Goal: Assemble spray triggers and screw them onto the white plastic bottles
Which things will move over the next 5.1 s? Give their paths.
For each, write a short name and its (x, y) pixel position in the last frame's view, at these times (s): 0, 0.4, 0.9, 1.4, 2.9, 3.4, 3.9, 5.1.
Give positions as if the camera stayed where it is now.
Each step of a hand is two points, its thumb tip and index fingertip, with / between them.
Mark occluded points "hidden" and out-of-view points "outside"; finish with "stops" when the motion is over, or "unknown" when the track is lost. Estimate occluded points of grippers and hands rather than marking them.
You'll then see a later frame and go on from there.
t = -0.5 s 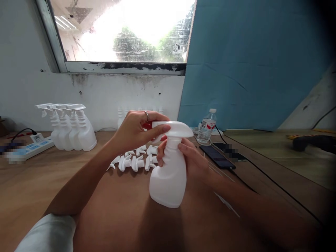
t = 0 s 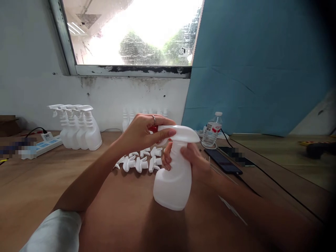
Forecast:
white spray bottle with trigger: (174, 176) (174, 177) (174, 180) (174, 180) (102, 132) stops
left hand: (177, 132)/(177, 129) (177, 134)/(177, 130) (177, 134)/(178, 130) (177, 133)/(176, 128) (97, 110)/(94, 109) (93, 110)/(87, 109) (89, 105)/(80, 100) (139, 174)/(142, 174)
right hand: (179, 147)/(172, 159) (181, 147)/(172, 159) (183, 148)/(172, 157) (175, 153)/(165, 157) (272, 91)/(260, 79) (265, 92)/(257, 83) (247, 99)/(239, 93) (173, 155)/(175, 159)

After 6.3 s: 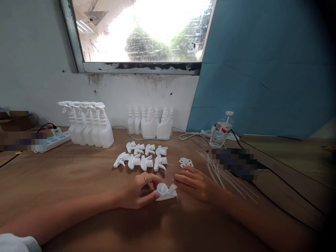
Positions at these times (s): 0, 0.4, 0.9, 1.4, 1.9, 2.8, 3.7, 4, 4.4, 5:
white spray trigger head: (165, 192) (162, 201) (163, 205) (164, 204) (164, 202) (167, 194) (166, 196) (166, 198) (169, 195) (168, 195)
small white ring gasket: hidden hidden hidden (185, 170) (185, 170) (177, 181) (170, 191) hidden hidden hidden
left hand: (157, 195)/(162, 183) (157, 201)/(164, 192) (160, 209)/(170, 201) (159, 212)/(165, 201) (161, 213)/(159, 198) (168, 202)/(166, 191) (166, 201)/(168, 193) (166, 199)/(169, 196) (166, 199)/(166, 196) (166, 201)/(169, 191)
right hand: (179, 183)/(175, 185) (172, 185)/(169, 181) (180, 172)/(179, 173) (187, 172)/(181, 172) (186, 172)/(183, 171) (179, 184)/(176, 181) (176, 199)/(174, 197) (174, 198)/(171, 197) (175, 200)/(164, 189) (214, 177)/(232, 183)

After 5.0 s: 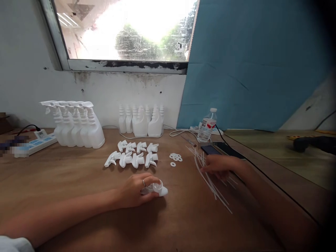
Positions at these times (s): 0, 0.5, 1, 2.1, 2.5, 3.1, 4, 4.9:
white spray trigger head: (158, 189) (157, 188) (157, 188) (157, 189) (157, 188) (157, 190) (154, 177) (200, 144)
thin white dip tube: hidden (214, 173) (187, 145) (189, 169) (193, 154) (180, 158) (159, 137) (169, 124)
left hand: (156, 195)/(159, 185) (156, 194)/(159, 184) (158, 196)/(159, 183) (157, 197)/(161, 182) (157, 196)/(161, 183) (157, 197)/(162, 184) (152, 176)/(149, 174) (146, 118)/(143, 112)
right hand: (200, 169)/(214, 173) (207, 172)/(214, 173) (181, 155)/(180, 153) (162, 180)/(158, 182) (164, 175)/(162, 180) (159, 181)/(163, 186) (162, 189)/(154, 173) (201, 151)/(197, 139)

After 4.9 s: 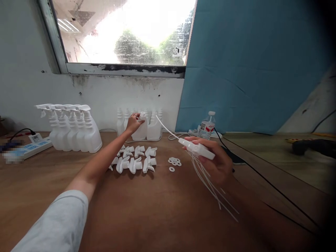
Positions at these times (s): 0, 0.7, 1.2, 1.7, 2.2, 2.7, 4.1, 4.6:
white plastic bottle: (140, 129) (141, 133) (160, 170) stops
white spray trigger head: (198, 149) (208, 132) (172, 125) (163, 128) (164, 127) (164, 128) stops
thin white dip tube: (166, 129) (173, 135) hidden hidden hidden hidden hidden hidden
left hand: (144, 121)/(142, 116) (150, 136)/(153, 128) (171, 161)/(164, 146) (164, 157)/(155, 145) (167, 125)/(162, 126) (163, 126)/(153, 128) stops
right hand: (200, 157)/(196, 144) (206, 139)/(202, 128) (173, 142)/(168, 131) (164, 142)/(159, 134) (162, 143)/(154, 137) (163, 142)/(159, 143) (164, 141)/(154, 145) (168, 139)/(155, 141)

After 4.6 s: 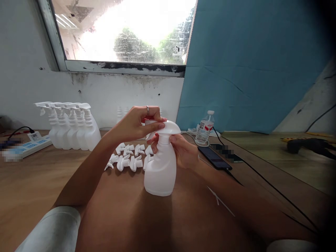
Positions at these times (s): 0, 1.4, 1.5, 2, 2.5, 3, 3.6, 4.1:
white plastic bottle: (161, 169) (161, 171) (153, 161) (102, 135) stops
white spray trigger head: (166, 129) (175, 123) (172, 121) (97, 108) stops
white spray trigger head: (112, 161) (112, 161) (112, 161) (112, 161) (112, 161) (114, 157) (111, 157) (108, 150)
left hand: (167, 127)/(154, 128) (150, 178)/(155, 161) (144, 167)/(147, 152) (105, 140)/(96, 136) (103, 139)/(92, 134) (116, 158)/(115, 154) (115, 169)/(117, 156) (111, 161)/(116, 154)
right hand: (170, 137)/(157, 139) (161, 139)/(153, 129) (164, 137)/(156, 125) (188, 143)/(185, 137) (179, 157)/(179, 157) (178, 167)/(172, 165) (177, 170)/(169, 165) (177, 169)/(168, 166)

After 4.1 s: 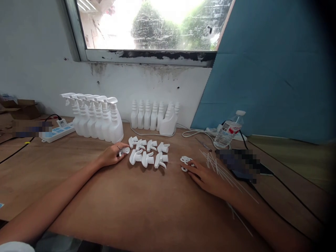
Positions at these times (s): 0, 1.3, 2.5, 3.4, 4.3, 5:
white spray trigger head: (124, 151) (125, 151) (125, 151) (138, 152) (173, 185) (173, 190)
small white ring gasket: (184, 169) (186, 170) (186, 171) (187, 170) (176, 182) (176, 186)
left hand: (125, 154)/(129, 148) (126, 154)/(129, 148) (125, 154)/(129, 148) (137, 155)/(138, 146) (174, 192)/(173, 177) (172, 192)/(173, 186)
right hand: (190, 172)/(180, 167) (187, 172)/(183, 173) (187, 173)/(182, 171) (187, 172)/(184, 171) (181, 187)/(174, 180) (182, 191)/(177, 190)

